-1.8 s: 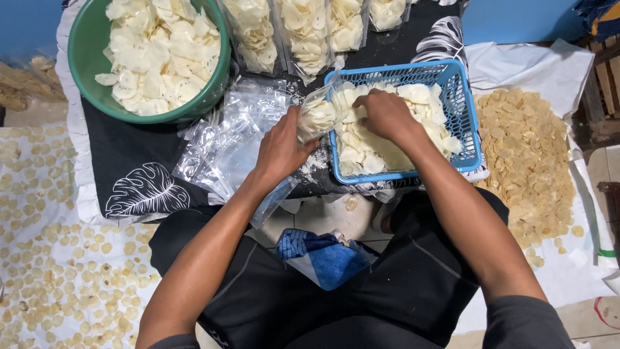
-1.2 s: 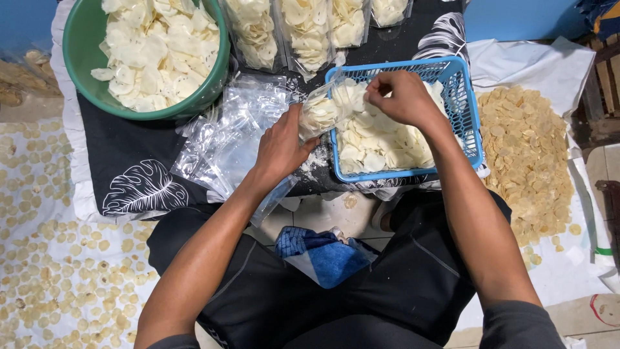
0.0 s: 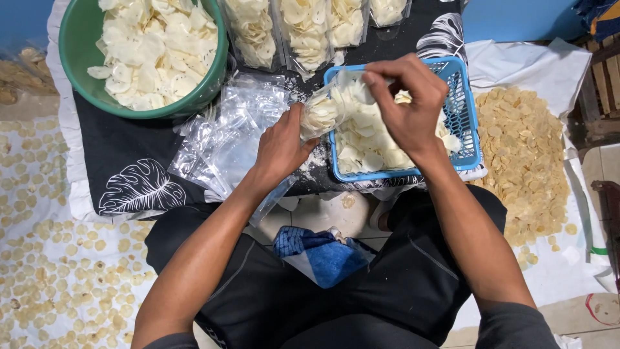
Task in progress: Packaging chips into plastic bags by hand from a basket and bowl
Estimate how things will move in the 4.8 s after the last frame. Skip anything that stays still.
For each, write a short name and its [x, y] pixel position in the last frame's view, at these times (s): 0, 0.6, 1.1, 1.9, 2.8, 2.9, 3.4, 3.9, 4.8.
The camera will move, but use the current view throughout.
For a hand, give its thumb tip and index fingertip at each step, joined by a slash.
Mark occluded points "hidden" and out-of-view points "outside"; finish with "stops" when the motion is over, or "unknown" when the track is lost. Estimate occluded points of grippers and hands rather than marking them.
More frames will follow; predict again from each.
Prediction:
clear plastic bag full of chips: [323, 111] [325, 111] [325, 112] [332, 121] [333, 123] [332, 123] [333, 124] [314, 105] outside
pale chip: [356, 89] [333, 103] hidden hidden hidden hidden hidden hidden hidden
left hand: [313, 142]/[300, 111] [313, 141]/[302, 108] [314, 143]/[303, 108] [308, 146]/[306, 106] [308, 145]/[308, 104] [308, 145]/[308, 103] [307, 145]/[306, 99] [306, 136]/[293, 108] [303, 108]/[271, 62]
right hand: [365, 73]/[367, 71] [345, 98]/[341, 93] [334, 113]/[332, 113] [346, 125]/[351, 113] [346, 118]/[345, 116] [347, 113]/[345, 112] [341, 112]/[340, 111] [322, 146]/[346, 46] [389, 21]/outside

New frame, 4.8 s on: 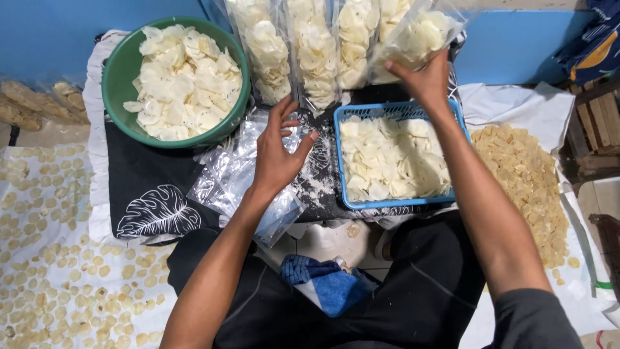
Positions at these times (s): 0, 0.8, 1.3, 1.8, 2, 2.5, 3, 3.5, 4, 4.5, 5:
clear plastic bag full of chips: [417, 41] [398, 34] stops
clear plastic bag: hidden hidden hidden hidden hidden hidden hidden [260, 129] [317, 155] [313, 123] [324, 102]
left hand: [315, 136]/[288, 97] [286, 137]/[275, 118] [236, 155]/[233, 154] [229, 154]/[230, 159] [232, 155]/[226, 152] [241, 156]/[237, 138] [256, 154]/[245, 135] [228, 124]/[234, 120] [330, 130]/[329, 152] [333, 136]/[325, 153] [318, 128]/[318, 138]
right hand: [388, 65]/[424, 44] [401, 75]/[427, 58] unknown

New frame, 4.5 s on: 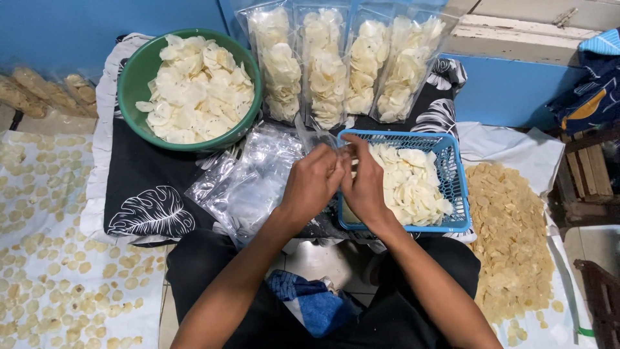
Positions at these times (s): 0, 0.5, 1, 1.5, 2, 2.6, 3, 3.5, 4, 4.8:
clear plastic bag: [322, 145] [334, 127] [320, 118] [344, 133] [371, 134] [363, 145] [369, 151] [380, 168] [343, 206] [330, 179]
left hand: [339, 159]/[330, 174] [325, 150]/[324, 160] [315, 152]/[311, 157] [354, 177]/[347, 183] [356, 178]/[348, 187] [359, 199]/[354, 204] [371, 210]/[363, 219] [387, 232]/[372, 221] [339, 226]/[373, 183] [323, 202]/[346, 135]
right hand: [349, 155]/[345, 138] [362, 143]/[358, 133] [329, 163]/[333, 160] [357, 141]/[346, 115] [382, 126]/[362, 106] [365, 122]/[358, 106] [364, 131]/[362, 113] [362, 134]/[355, 113] [339, 185]/[327, 179] [334, 199]/[340, 196]

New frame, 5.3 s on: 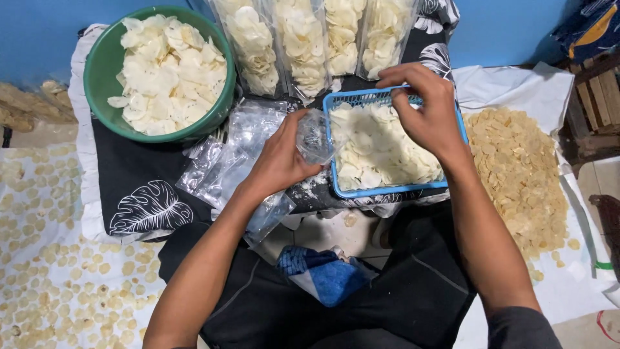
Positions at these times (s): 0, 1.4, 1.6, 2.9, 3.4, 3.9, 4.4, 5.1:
left hand: [319, 166]/[310, 112] [318, 163]/[295, 113] [319, 166]/[302, 117] stops
right hand: [392, 97]/[378, 94] [368, 131]/[367, 124] [366, 142]/[363, 135] [345, 113]/[344, 95] [352, 150]/[354, 145] [353, 152]/[354, 146] [363, 143]/[364, 143] [363, 141]/[365, 134]

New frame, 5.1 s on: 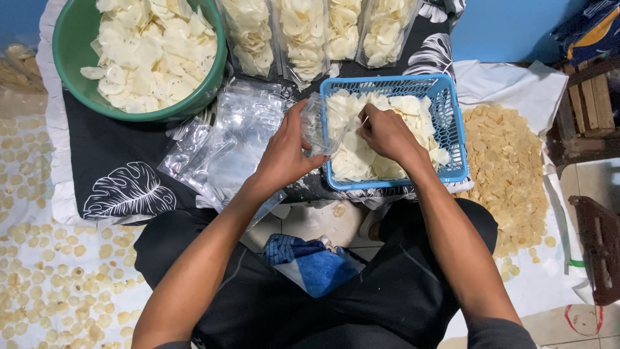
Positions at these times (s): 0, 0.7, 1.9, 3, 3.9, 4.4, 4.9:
clear plastic bag: [321, 124] [323, 127] [321, 127] [313, 119] stops
left hand: [321, 155]/[304, 102] [323, 156]/[307, 104] [321, 155]/[304, 102] [313, 143]/[294, 89] [317, 140]/[287, 93] stops
right hand: [364, 132]/[365, 125] [353, 110]/[350, 105] [344, 155]/[351, 154] [376, 116]/[379, 107] [347, 176]/[344, 160] [381, 151]/[378, 142] [371, 133]/[369, 130]

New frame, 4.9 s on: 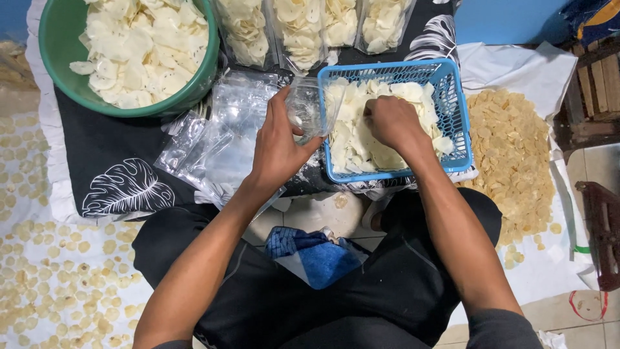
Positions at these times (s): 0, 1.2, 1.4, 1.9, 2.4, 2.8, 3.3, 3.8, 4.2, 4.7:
clear plastic bag: [311, 108] [319, 113] [318, 115] [300, 96] [297, 104] [305, 106] [306, 107] [319, 106] [298, 88] [305, 94]
pale chip: hidden [342, 89] [334, 114] hidden hidden hidden hidden hidden hidden hidden
pale chip: hidden hidden hidden hidden hidden [358, 122] [345, 109] [316, 107] hidden hidden
left hand: [317, 136]/[288, 87] [323, 145]/[300, 94] [323, 144]/[300, 94] [312, 125]/[277, 76] [306, 131]/[278, 80] [307, 136]/[282, 85] [305, 138]/[284, 84] [319, 134]/[302, 73] [305, 114]/[279, 61] [304, 122]/[285, 71]
right hand: [373, 123]/[371, 120] [356, 98]/[358, 93] [349, 99]/[344, 95] [372, 86]/[370, 83] [367, 137]/[363, 125] [365, 122]/[364, 110] [363, 109]/[365, 107] [341, 91]/[336, 83] [359, 84]/[359, 81] [350, 106]/[352, 100]

